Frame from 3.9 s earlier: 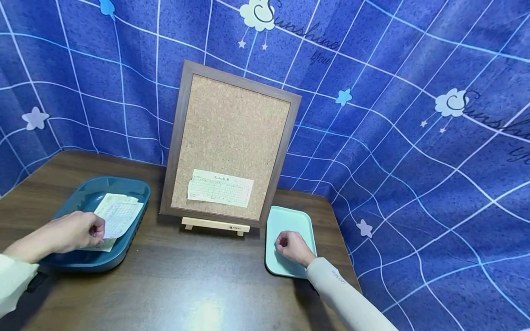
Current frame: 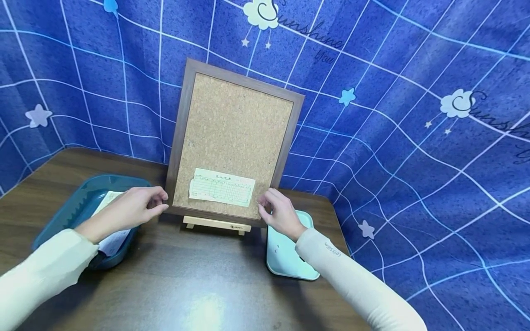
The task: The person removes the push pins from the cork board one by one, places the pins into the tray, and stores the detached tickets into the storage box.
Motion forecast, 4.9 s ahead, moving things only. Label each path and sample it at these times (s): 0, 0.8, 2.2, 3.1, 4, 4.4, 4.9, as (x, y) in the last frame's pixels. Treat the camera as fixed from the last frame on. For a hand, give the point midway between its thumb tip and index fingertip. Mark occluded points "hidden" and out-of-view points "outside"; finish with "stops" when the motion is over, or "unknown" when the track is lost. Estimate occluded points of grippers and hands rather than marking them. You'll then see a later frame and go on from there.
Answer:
left hand: (161, 204) (174, 197) (183, 187) stops
right hand: (254, 204) (249, 200) (223, 183) (217, 181) stops

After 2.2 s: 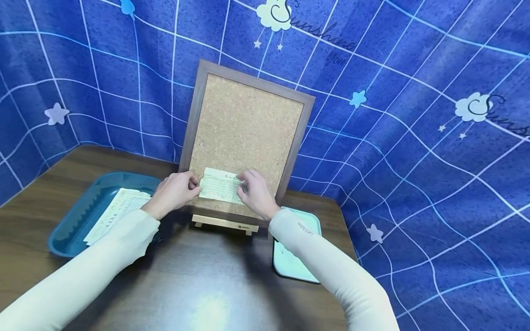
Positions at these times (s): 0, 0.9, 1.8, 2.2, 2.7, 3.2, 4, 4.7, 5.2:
pale green paper ticket: (229, 188) (229, 188) (230, 188) (230, 188) (229, 188) (230, 188) (228, 187) (220, 183) (205, 180)
small clear push pin: (232, 178) (232, 178) (231, 178) (231, 178) (230, 178) (230, 179) (234, 183) (244, 191) (251, 199)
left hand: (193, 186) (195, 183) (195, 184) (196, 185) (197, 185) (196, 185) (194, 183) (184, 177) (167, 173)
right hand: (232, 183) (226, 180) (224, 178) (224, 177) (224, 179) (225, 178) (228, 182) (239, 192) (246, 198)

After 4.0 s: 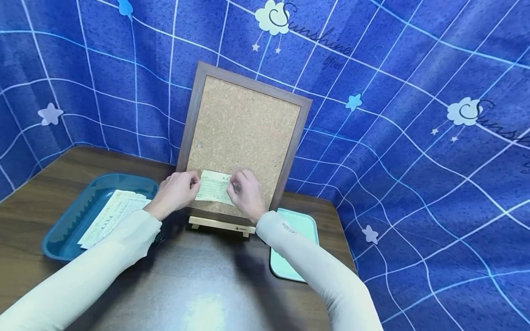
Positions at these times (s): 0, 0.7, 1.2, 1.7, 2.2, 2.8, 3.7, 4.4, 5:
pale green paper ticket: (225, 188) (218, 185) (203, 182) (191, 179) (167, 175) (137, 188) (109, 194) (115, 213) (112, 217)
small clear push pin: (232, 185) (242, 193) (249, 201) (255, 202) (260, 209) (270, 212) (281, 214) (281, 234) (281, 239)
left hand: (192, 185) (182, 179) (164, 175) (150, 172) (126, 168) (95, 175) (73, 194) (92, 220) (90, 231)
right hand: (226, 183) (237, 194) (244, 199) (251, 202) (256, 208) (266, 210) (277, 212) (276, 233) (277, 239)

